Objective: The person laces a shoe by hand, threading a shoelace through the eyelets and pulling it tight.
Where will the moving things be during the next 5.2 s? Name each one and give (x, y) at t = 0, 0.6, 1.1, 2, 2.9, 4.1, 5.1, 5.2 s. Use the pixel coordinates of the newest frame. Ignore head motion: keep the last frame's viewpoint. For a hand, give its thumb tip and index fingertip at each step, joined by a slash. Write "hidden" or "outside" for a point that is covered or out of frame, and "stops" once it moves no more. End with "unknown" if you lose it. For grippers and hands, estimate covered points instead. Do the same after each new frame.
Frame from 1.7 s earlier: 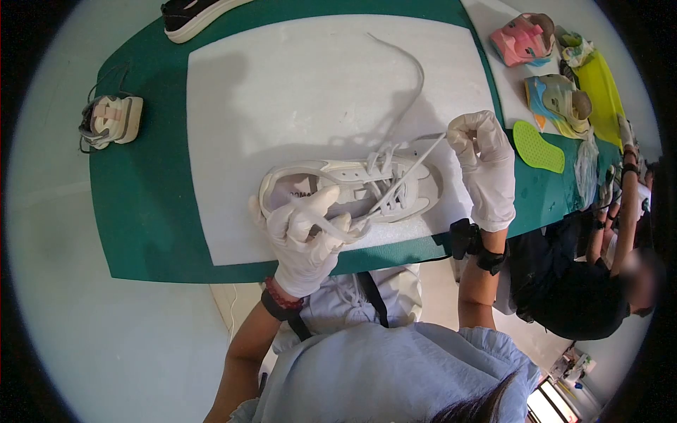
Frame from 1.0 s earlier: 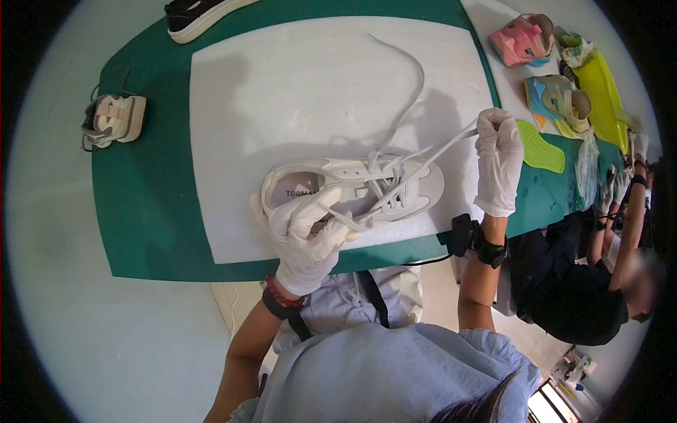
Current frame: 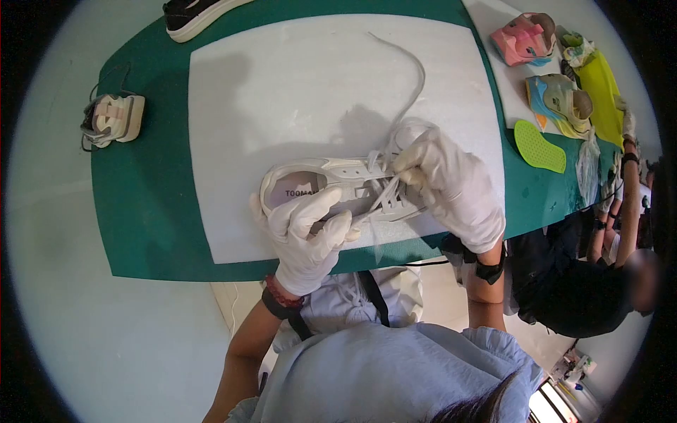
white shoelace: (388, 180) (393, 175) (385, 172) (372, 171) (374, 189) (377, 193) stops
left hand: (353, 226)/(348, 222) (349, 227)/(350, 224) (357, 232)/(343, 216) (360, 225)/(338, 210) (360, 220)/(338, 208) (357, 220)/(338, 214) stops
right hand: (413, 176)/(408, 166) (455, 127)/(454, 121) (202, 261)/(196, 241) (375, 202)/(388, 188) (375, 244)/(383, 240) (381, 226)/(390, 223) (378, 270)/(392, 269) (378, 272)/(393, 268)

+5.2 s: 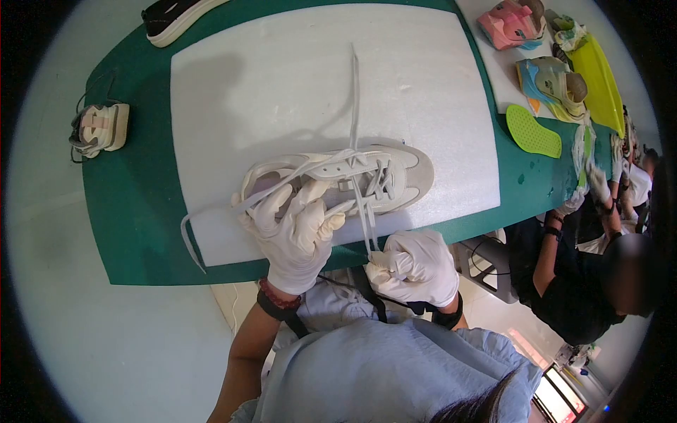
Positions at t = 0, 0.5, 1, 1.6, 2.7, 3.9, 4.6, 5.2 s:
white shoelace: (362, 190) (361, 187) (355, 170) (360, 184) (359, 177) (361, 188) (363, 193) (371, 194)
right hand: (368, 268)/(384, 264) (396, 216)/(405, 200) (355, 193)/(359, 191) (367, 250)/(380, 253) (362, 199)/(363, 202) (360, 253)/(372, 258) (342, 289)/(343, 283) (352, 271)/(353, 266)

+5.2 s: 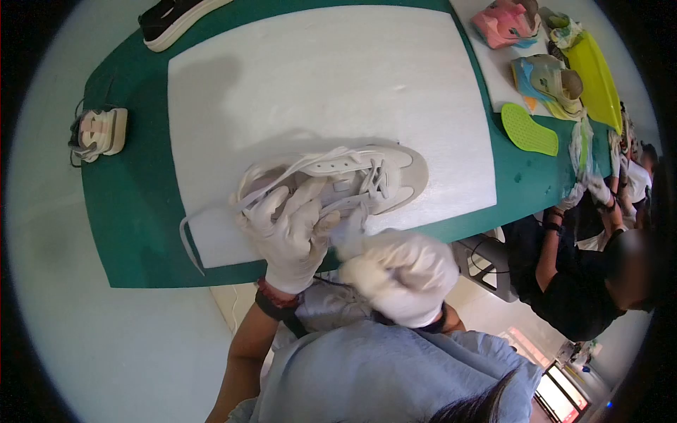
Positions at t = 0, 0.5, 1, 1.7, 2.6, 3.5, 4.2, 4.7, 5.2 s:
white shoelace: (365, 194) (369, 185) (365, 195) (372, 180) (360, 166) (372, 179) (379, 176) (363, 170) (374, 180)
right hand: (346, 270)/(348, 266) (312, 282)/(301, 268) (371, 200)/(373, 179) (384, 164)/(381, 159) (372, 199)/(382, 188) (400, 167)/(392, 160) (427, 137)/(422, 129) (380, 186)/(388, 173) (401, 168)/(388, 159)

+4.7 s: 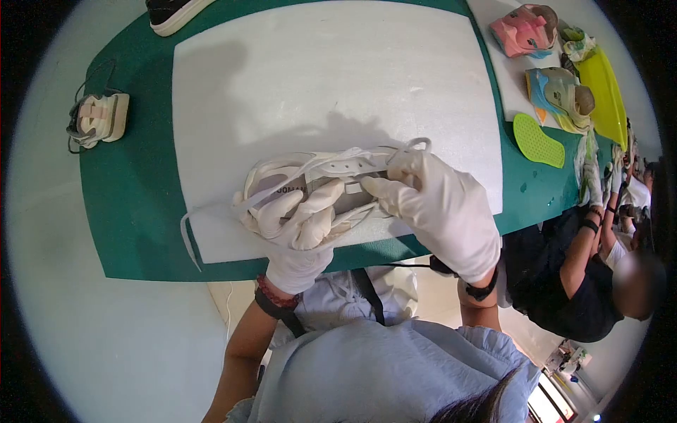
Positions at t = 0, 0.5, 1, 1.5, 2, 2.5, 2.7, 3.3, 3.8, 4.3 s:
white shoelace: (377, 173) (387, 184) (390, 180) (378, 175) (384, 187) (391, 181) (391, 181) (379, 193) (391, 179) (395, 177)
right hand: (393, 192)/(402, 178) (415, 174)/(403, 164) (434, 141)/(432, 133) (392, 198)/(396, 183) (405, 182)/(400, 172) (439, 140)/(438, 132) (444, 135)/(445, 127) (402, 194)/(397, 182) (427, 149)/(423, 141) (467, 116)/(467, 112)

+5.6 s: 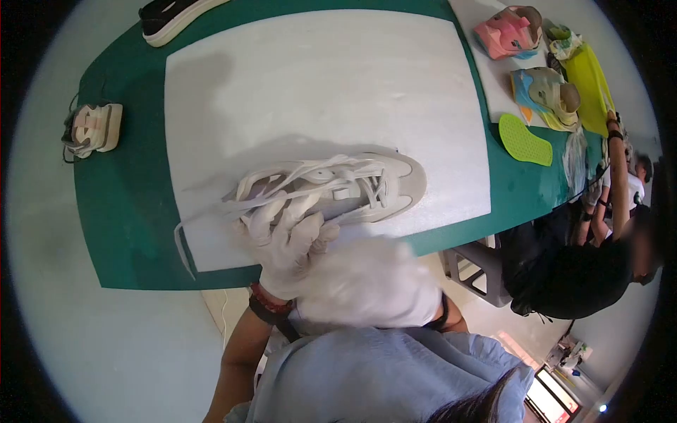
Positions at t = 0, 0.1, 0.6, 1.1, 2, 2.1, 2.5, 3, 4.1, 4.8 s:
left hand: (335, 229)/(317, 220) (335, 229)/(317, 221) (340, 229)/(316, 221) (340, 230)/(319, 221) (340, 222)/(318, 217) (339, 221)/(319, 220) (341, 221)/(320, 216) (337, 224)/(322, 217) (341, 221)/(320, 206) (341, 223)/(320, 222)
right hand: (324, 301)/(307, 281) (357, 250)/(347, 215) (388, 146)/(391, 149) (378, 198)/(392, 191) (374, 210)/(382, 214) (374, 217)/(384, 219) (375, 230)/(381, 228) (356, 194)/(372, 190) (362, 253)/(375, 252) (391, 237)/(403, 238)

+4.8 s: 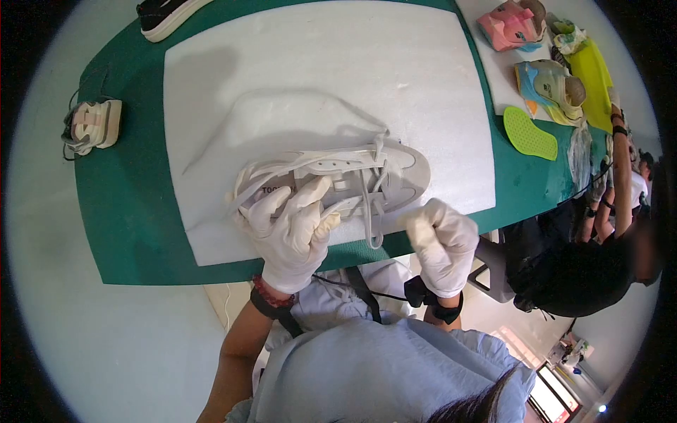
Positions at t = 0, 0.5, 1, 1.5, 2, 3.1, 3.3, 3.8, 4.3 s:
left hand: (342, 215)/(320, 215) (343, 219)/(317, 205) (342, 216)/(319, 205) (343, 210)/(322, 197) (344, 213)/(318, 197) (344, 213)/(323, 185) (343, 215)/(322, 187) stops
right hand: (393, 230)/(405, 231) (367, 188)/(376, 194) (377, 215)/(387, 218) (380, 239)/(392, 242) (380, 250)/(392, 252) (382, 196)/(396, 191) (358, 181)/(372, 183) (372, 207)/(386, 221) (368, 236)/(384, 245)

